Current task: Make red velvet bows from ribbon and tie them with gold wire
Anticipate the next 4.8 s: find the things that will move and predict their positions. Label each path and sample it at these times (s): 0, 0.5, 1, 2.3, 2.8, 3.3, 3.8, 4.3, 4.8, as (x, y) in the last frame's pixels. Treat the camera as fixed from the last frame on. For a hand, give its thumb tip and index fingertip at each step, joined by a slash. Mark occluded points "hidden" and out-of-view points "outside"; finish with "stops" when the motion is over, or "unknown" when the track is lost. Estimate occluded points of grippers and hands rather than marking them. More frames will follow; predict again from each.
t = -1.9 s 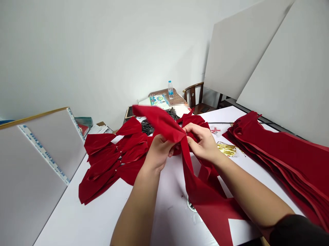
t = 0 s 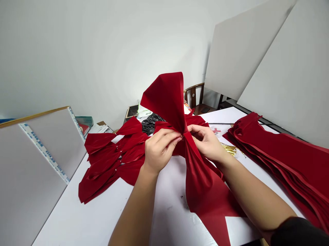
left hand: (180, 138)/(182, 136) (180, 138)/(180, 139) (183, 137)/(181, 143) (183, 137)/(183, 140) (179, 138)/(182, 136) (180, 138)/(181, 139) (179, 140)/(180, 140) (180, 140)/(180, 144) (186, 141)/(182, 145)

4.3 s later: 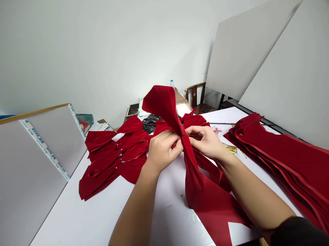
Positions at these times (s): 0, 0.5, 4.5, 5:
red velvet ribbon strip with notched ends: hidden hidden (301, 157) outside
left hand: (182, 139)/(182, 143) (187, 140)/(183, 144) (215, 175)/(210, 175) (217, 174)/(215, 175)
right hand: (180, 141)/(181, 139) (184, 143)/(185, 138) (256, 122)/(256, 125) outside

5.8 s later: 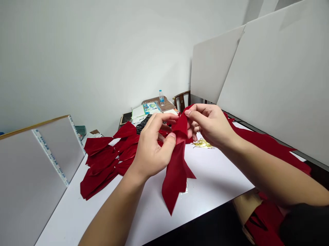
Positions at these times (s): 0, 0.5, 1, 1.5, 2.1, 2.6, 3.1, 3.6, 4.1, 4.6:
red velvet ribbon strip with notched ends: (177, 157) (170, 147) (153, 134) (153, 147) (161, 156) (170, 162) (169, 163) (164, 160) stops
left hand: (172, 134)/(178, 119) (162, 110)/(167, 104) (135, 88)/(137, 80) (115, 132)/(111, 124) (130, 165)/(119, 159) (138, 159)/(134, 164) (139, 160)/(137, 166) (127, 161)/(122, 164) stops
right hand: (181, 112)/(189, 120) (181, 137)/(185, 124) (176, 184)/(164, 161) (190, 154)/(188, 150) (191, 142)/(192, 138) (191, 143)/(192, 138) (191, 143)/(192, 139) (195, 139)/(195, 140) (196, 138)/(198, 141) (197, 137)/(198, 141)

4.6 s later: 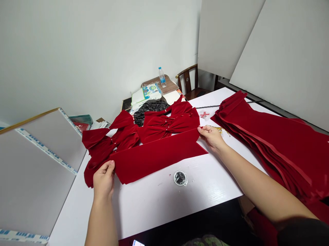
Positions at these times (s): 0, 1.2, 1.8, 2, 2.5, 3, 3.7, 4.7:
red velvet ribbon strip with notched ends: (158, 154) (155, 159) (146, 163) (138, 168) (170, 201) (149, 188) (162, 207) (172, 166)
left hand: (116, 160)/(114, 160) (149, 140)/(153, 145) (141, 154)/(111, 172) (45, 160)/(112, 156) (156, 142)/(152, 142) (139, 137)/(140, 147) (101, 194)/(103, 191) (161, 184)/(163, 179)
right hand: (197, 128)/(199, 131) (148, 140)/(150, 140) (161, 131)/(164, 135) (157, 122)/(161, 125) (145, 145)/(141, 119) (172, 163)/(170, 137) (219, 156)/(229, 155) (185, 173)/(185, 169)

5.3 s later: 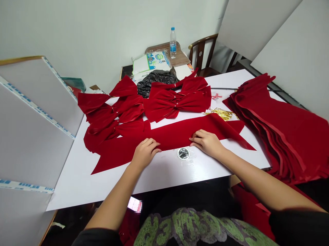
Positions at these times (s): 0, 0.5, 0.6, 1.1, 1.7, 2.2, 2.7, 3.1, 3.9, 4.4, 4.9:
right hand: (190, 143)/(189, 140) (191, 141)/(192, 140) (191, 140)/(192, 140) (192, 138)/(193, 139) (190, 139)/(192, 141) (191, 139)/(196, 141) (191, 136)/(191, 137) (190, 137)/(191, 139) (191, 137)/(193, 140) (191, 136)/(194, 139) (191, 136)/(196, 136)

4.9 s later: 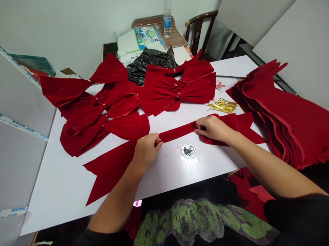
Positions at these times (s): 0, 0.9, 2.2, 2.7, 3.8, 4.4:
red velvet ribbon strip with notched ends: (177, 133) (177, 132) (180, 133) (188, 131) (183, 131) (184, 132)
left hand: (160, 142)/(158, 146) (161, 140)/(163, 143) (163, 139)/(163, 143) (182, 136)/(183, 133) (182, 134)/(181, 132) (182, 134)/(180, 136)
right hand: (196, 131)/(201, 131) (195, 130)/(194, 132) (197, 127)/(194, 127) (197, 128)/(193, 129) (187, 132)/(186, 131) (188, 131)/(189, 133)

